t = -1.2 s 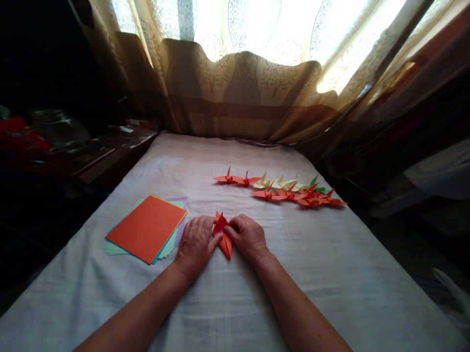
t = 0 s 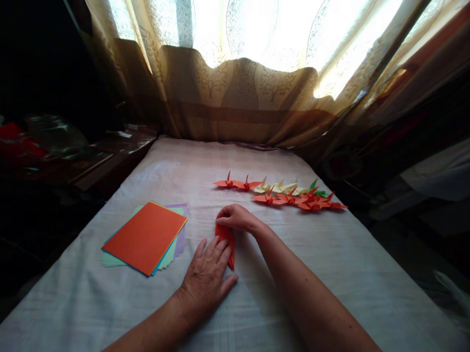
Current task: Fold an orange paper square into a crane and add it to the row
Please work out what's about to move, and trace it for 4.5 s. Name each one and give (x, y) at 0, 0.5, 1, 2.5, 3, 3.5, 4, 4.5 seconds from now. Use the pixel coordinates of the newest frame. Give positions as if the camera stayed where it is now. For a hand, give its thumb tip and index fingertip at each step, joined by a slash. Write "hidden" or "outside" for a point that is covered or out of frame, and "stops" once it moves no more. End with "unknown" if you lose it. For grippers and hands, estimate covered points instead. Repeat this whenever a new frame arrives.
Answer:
left hand: (237, 275)/(233, 248) (237, 275)/(233, 247) (236, 274)/(234, 248) (238, 274)/(234, 248) (239, 275)/(233, 247) (239, 276)/(234, 246) (239, 282)/(235, 252) (210, 258)/(222, 251)
right hand: (218, 222)/(216, 224) (217, 214)/(216, 222) (216, 219)/(213, 220) (219, 217)/(217, 220) (218, 218)/(217, 220) (215, 216)/(218, 217) (223, 217)/(215, 213) (238, 232)/(238, 234)

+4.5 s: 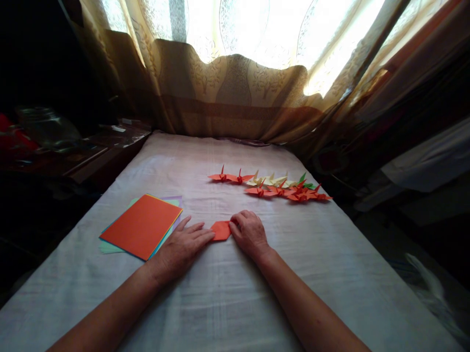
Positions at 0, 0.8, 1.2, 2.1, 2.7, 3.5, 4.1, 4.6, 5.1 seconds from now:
left hand: (204, 244)/(215, 238) (200, 281)/(203, 243) (222, 246)/(217, 228) (213, 266)/(211, 237) (213, 243)/(214, 236) (217, 233)/(217, 235) (217, 231)/(215, 235) stops
right hand: (231, 222)/(230, 224) (228, 247)/(227, 224) (227, 247)/(227, 224) (225, 246)/(228, 221) (228, 241)/(227, 224) (228, 235)/(226, 236) stops

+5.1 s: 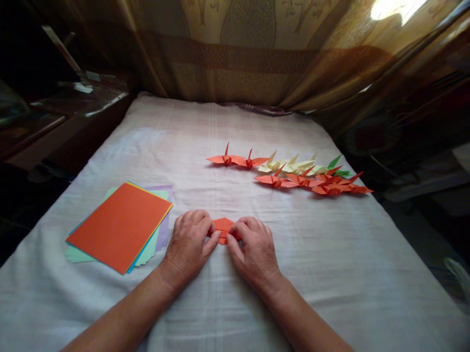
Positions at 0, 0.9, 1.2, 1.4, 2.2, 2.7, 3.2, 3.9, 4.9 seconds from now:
left hand: (216, 231)/(211, 235) (203, 228)/(209, 230) (219, 249)/(225, 238) (219, 249)/(224, 235) (231, 254)/(228, 228) (220, 236)/(233, 232) (226, 242)/(229, 240) (227, 240)/(226, 238) (221, 234)/(218, 238)
right hand: (230, 234)/(230, 237) (235, 234)/(234, 238) (236, 233)/(234, 237) (242, 228)/(236, 229) (249, 238)/(241, 239) (241, 241)/(232, 232) (236, 242)/(232, 238) (234, 241)/(232, 236) (237, 232)/(238, 238)

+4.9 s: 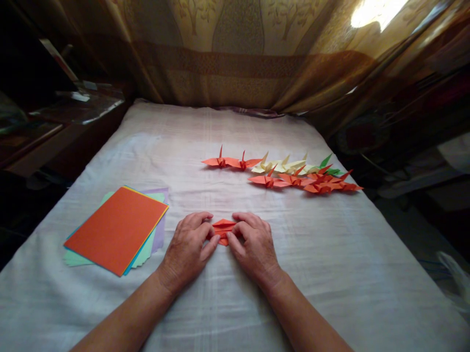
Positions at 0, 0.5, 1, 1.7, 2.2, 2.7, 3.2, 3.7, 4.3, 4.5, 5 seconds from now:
partly folded orange paper: (223, 232) (224, 231) (224, 231) (225, 231) (228, 231) (225, 231) (225, 231) (227, 231) (232, 230) stops
left hand: (216, 234)/(214, 238) (216, 235)/(213, 239) (217, 234)/(213, 239) (217, 234)/(213, 237) (215, 234)/(225, 223) (217, 236)/(225, 231) (218, 240)/(226, 234) (222, 249)/(225, 234) (227, 244)/(218, 239) (226, 239)/(217, 237) (224, 235)/(224, 243)
right hand: (231, 232)/(232, 237) (232, 230)/(232, 236) (231, 229)/(232, 236) (234, 230)/(233, 232) (240, 230)/(227, 218) (233, 232)/(225, 227) (229, 230)/(227, 228) (232, 230)/(226, 226) (249, 218)/(241, 214) (261, 214)/(252, 208) (260, 216)/(251, 209)

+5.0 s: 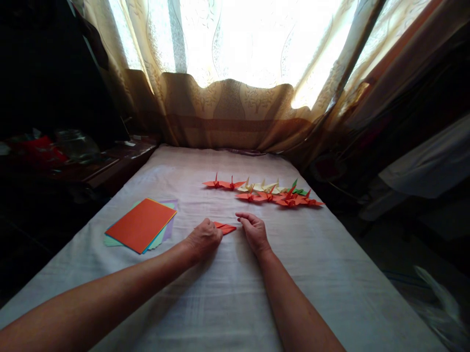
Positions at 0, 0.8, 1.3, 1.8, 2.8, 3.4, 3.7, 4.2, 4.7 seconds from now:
partly folded orange paper: (223, 229) (220, 218) (215, 227) (208, 235) (209, 231) stops
left hand: (216, 233)/(215, 241) (215, 215)/(220, 217) (212, 229)/(214, 226) (195, 246)/(205, 234) (207, 237)/(206, 237) (204, 232)/(204, 235) stops
right hand: (241, 218)/(235, 215) (224, 219)/(223, 214) (218, 221)/(217, 222) (207, 227)/(202, 229) (212, 237)/(210, 237) (214, 234)/(214, 237) stops

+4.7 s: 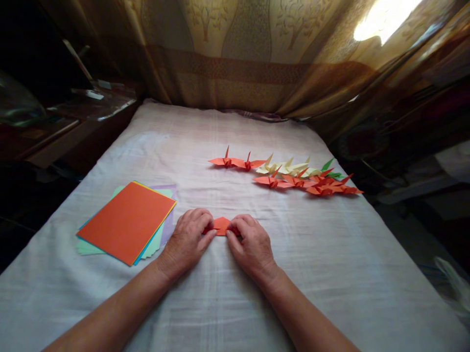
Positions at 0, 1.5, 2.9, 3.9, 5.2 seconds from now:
partly folded orange paper: (221, 226) (225, 230) (229, 236) (227, 234) (227, 233)
left hand: (213, 231)/(211, 233) (217, 238)/(220, 230) (225, 244)/(227, 242) (219, 239)/(218, 242) (216, 234)/(215, 236)
right hand: (231, 231)/(229, 233) (236, 236)/(232, 232) (231, 244)/(230, 243) (234, 236)/(234, 243) (240, 234)/(238, 238)

